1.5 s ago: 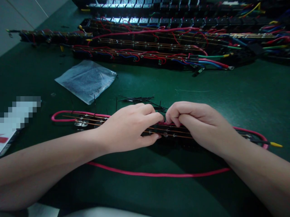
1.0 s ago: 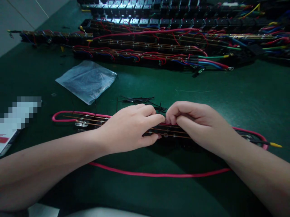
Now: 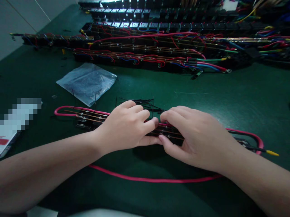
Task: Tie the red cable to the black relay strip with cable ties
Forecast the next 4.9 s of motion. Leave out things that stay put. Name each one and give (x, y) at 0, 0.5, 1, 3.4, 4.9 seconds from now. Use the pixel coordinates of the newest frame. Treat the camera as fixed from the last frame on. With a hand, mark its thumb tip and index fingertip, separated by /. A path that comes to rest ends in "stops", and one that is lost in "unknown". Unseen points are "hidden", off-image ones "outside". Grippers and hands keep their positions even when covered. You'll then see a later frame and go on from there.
black relay strip with red cable: (164, 133) (158, 130) (155, 131) (145, 132) (149, 130)
left hand: (160, 136)/(151, 122) (156, 126)/(138, 122) (157, 131)/(151, 126) unknown
right hand: (164, 133)/(164, 127) (158, 135)/(160, 126) (160, 132)/(164, 130) (156, 136)/(172, 128) (158, 134)/(172, 128)

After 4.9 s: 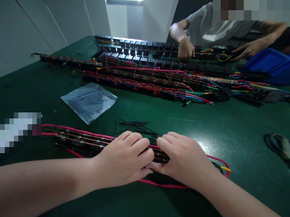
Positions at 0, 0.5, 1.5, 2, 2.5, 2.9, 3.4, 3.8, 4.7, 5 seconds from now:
left hand: (148, 165)/(144, 156) (148, 161)/(146, 155) (147, 159)/(146, 155) (147, 158)/(146, 155) (147, 158)/(145, 154) (147, 158)/(146, 154) (146, 157)/(146, 153) (147, 158)/(146, 154) (148, 157)/(149, 147) (147, 157)/(150, 141)
right hand: (150, 159)/(162, 154) (165, 134)/(164, 141) (169, 136)/(159, 142) (168, 138)/(156, 139) (166, 139)/(154, 138) (166, 138)/(153, 137) (167, 137)/(154, 137) (168, 137)/(155, 137) (167, 134)/(162, 136) (167, 133)/(162, 135)

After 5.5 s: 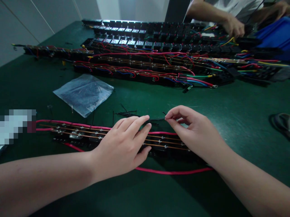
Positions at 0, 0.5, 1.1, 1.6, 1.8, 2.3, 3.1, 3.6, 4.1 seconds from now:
right hand: (168, 119)/(166, 119) (167, 118)/(166, 115) (166, 117)/(163, 109) (161, 119)/(162, 115) (160, 120)/(161, 114) (161, 119)/(160, 118) (162, 116)/(164, 117) (160, 117)/(164, 114) (161, 117)/(165, 116)

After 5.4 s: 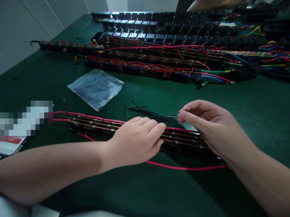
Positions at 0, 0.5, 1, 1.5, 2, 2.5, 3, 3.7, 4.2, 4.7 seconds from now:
black cable tie: (174, 116) (175, 117) (174, 119) (172, 119) (173, 120) (172, 121) (177, 119) (184, 118) (177, 122) (173, 131)
left hand: (161, 138)/(163, 128) (164, 139)/(161, 129) (160, 137)/(162, 129) (157, 139)/(164, 131) (148, 137)/(159, 132) (151, 138)/(159, 135) (152, 136)/(156, 134) (151, 136)/(155, 135) (151, 136)/(154, 135) (158, 129)/(160, 133)
right hand: (178, 113)/(181, 112) (179, 112)/(181, 114) (177, 116)/(179, 118) (175, 120)/(177, 122) (174, 120)/(176, 122) (173, 121)/(173, 123) (178, 112)/(180, 114) (192, 108)/(193, 110) (179, 116)/(181, 117) (174, 131)/(175, 132)

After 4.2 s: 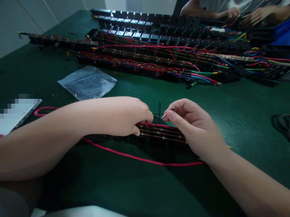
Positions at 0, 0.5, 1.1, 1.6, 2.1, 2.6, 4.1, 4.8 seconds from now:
black cable tie: (163, 117) (158, 125) (157, 126) (154, 126) (154, 122) (155, 121) stops
left hand: (139, 131)/(142, 130) (146, 124)/(148, 128) (153, 115)/(147, 123) (145, 117)/(146, 125) (149, 115)/(149, 120) (151, 118)/(153, 119) (152, 120)/(152, 121) (150, 119)/(152, 121)
right hand: (165, 112)/(167, 113) (159, 125)/(160, 126) (159, 134)/(158, 136) (158, 136)/(157, 141) (158, 127)/(155, 130) (158, 124)/(157, 125) stops

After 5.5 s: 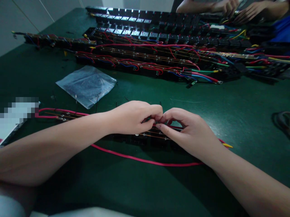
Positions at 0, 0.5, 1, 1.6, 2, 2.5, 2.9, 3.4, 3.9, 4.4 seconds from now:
black cable tie: (158, 122) (159, 122) (160, 122) (160, 121) (160, 121) (161, 119) (162, 118) (166, 114) (163, 119) (161, 119)
left hand: (152, 119)/(155, 122) (154, 120)/(156, 121) (156, 121)/(158, 122) (155, 122)/(156, 123) (154, 121)/(155, 123) (153, 122)/(152, 124) (152, 122)/(150, 124) (150, 123)/(148, 125) (152, 124)/(151, 125) (152, 120)/(155, 122)
right hand: (160, 124)/(159, 125) (160, 123)/(159, 125) (160, 124)/(161, 123) (161, 123)/(159, 123) (162, 121)/(160, 122) (162, 120)/(161, 122) (163, 120)/(162, 122) (168, 113)/(170, 115) (166, 114)/(166, 117) (169, 114)/(164, 122)

